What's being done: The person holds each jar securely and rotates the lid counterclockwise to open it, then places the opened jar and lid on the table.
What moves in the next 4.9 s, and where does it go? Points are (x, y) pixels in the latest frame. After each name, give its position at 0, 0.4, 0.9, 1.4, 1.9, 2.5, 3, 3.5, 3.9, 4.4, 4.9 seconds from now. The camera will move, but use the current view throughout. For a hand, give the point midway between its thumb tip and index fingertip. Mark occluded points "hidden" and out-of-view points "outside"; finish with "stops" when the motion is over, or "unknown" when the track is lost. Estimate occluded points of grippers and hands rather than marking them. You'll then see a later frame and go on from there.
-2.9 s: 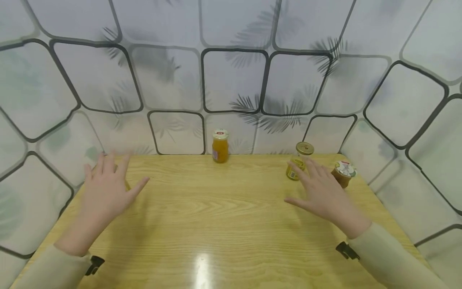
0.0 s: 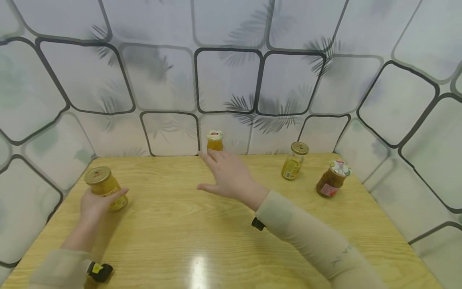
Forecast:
glass jar with yellow contents and yellow label: (109, 192) (110, 192) (126, 190) (154, 181) (184, 177) (200, 181) (209, 181) (218, 181) (221, 182) (221, 184) (224, 186)
gold metal jar lid: (97, 174) (101, 175) (118, 173) (149, 164) (184, 158) (202, 164) (210, 165) (218, 164) (222, 166) (223, 168) (224, 169)
left hand: (113, 185) (115, 187) (134, 187) (163, 179) (194, 177) (209, 182) (218, 182) (226, 180) (229, 183) (228, 186) (230, 188)
right hand: (198, 168) (199, 170) (204, 170) (204, 171) (206, 165) (203, 167) (204, 166) (210, 163) (212, 165) (211, 167) (212, 170)

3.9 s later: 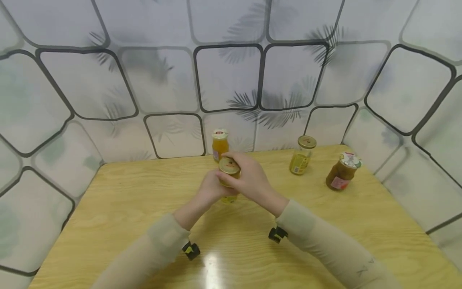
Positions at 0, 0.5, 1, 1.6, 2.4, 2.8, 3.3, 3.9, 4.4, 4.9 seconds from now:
glass jar with yellow contents and yellow label: (229, 182) (228, 184) (231, 186) (235, 190) (239, 190) (242, 188) (242, 185) stops
gold metal jar lid: (229, 165) (229, 167) (231, 169) (235, 170) (240, 169) (244, 168) (251, 164) (278, 165) (298, 177) (313, 191)
left hand: (237, 182) (236, 185) (239, 186) (243, 189) (247, 189) (249, 190) stops
right hand: (219, 164) (218, 167) (219, 169) (223, 175) (233, 170) (236, 169) (245, 164) (271, 165) (291, 176) (307, 189)

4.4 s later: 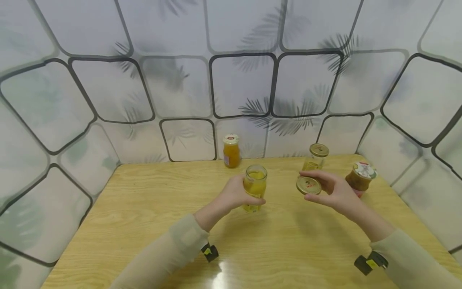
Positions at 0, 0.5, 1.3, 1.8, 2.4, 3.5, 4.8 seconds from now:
glass jar with yellow contents and yellow label: (254, 189) (253, 189) (256, 191) (258, 192) (270, 192) (298, 202) (313, 197)
gold metal jar lid: (309, 185) (325, 200) (334, 218) (336, 225) (335, 231) (335, 235) (332, 236)
left hand: (262, 193) (261, 193) (263, 195) (266, 197) (277, 197) (304, 207) (316, 200)
right hand: (302, 184) (318, 198) (328, 215) (329, 224) (326, 232) (326, 236) (328, 236)

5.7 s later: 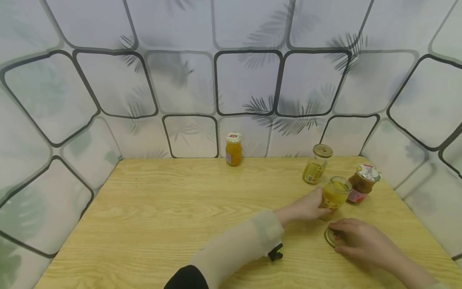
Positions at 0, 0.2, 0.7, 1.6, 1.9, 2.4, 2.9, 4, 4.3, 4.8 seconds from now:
left hand: (327, 201) (328, 201) (329, 200) (329, 200) (319, 192) (286, 161) (257, 124) (234, 139) (235, 142) (237, 147)

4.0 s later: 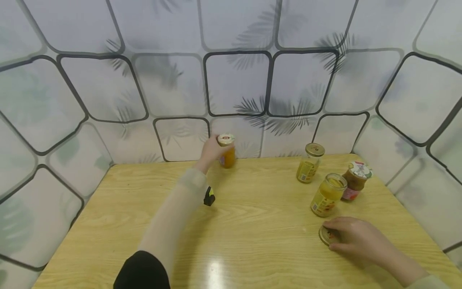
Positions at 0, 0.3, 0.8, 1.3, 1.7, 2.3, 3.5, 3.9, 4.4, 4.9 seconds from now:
orange jam jar with white lid: (227, 151) (227, 151) (227, 151) (228, 151) (227, 151) (227, 153) (240, 167) (243, 170) (249, 179) (253, 187)
left hand: (227, 140) (228, 144) (230, 148) (230, 149) (229, 151) (230, 152) (245, 166) (248, 170) (257, 182) (263, 190)
right hand: (325, 237) (325, 237) (324, 237) (325, 237) (324, 237) (324, 237) (324, 237) (324, 236) (319, 227) (302, 208)

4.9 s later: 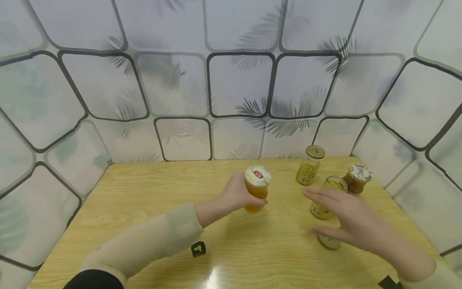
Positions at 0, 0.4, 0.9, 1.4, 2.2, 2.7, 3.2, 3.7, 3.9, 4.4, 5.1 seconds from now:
orange jam jar with white lid: (256, 189) (261, 195) (261, 200) (263, 203) (262, 204) (263, 205) (263, 205) (265, 207) stops
left hand: (264, 192) (268, 198) (269, 204) (272, 205) (269, 209) (270, 209) (270, 209) (273, 209) stops
right hand: (303, 210) (288, 189) (266, 188) (258, 190) (255, 194) (255, 193) (256, 195) (259, 196) (261, 193) (265, 194) (266, 194)

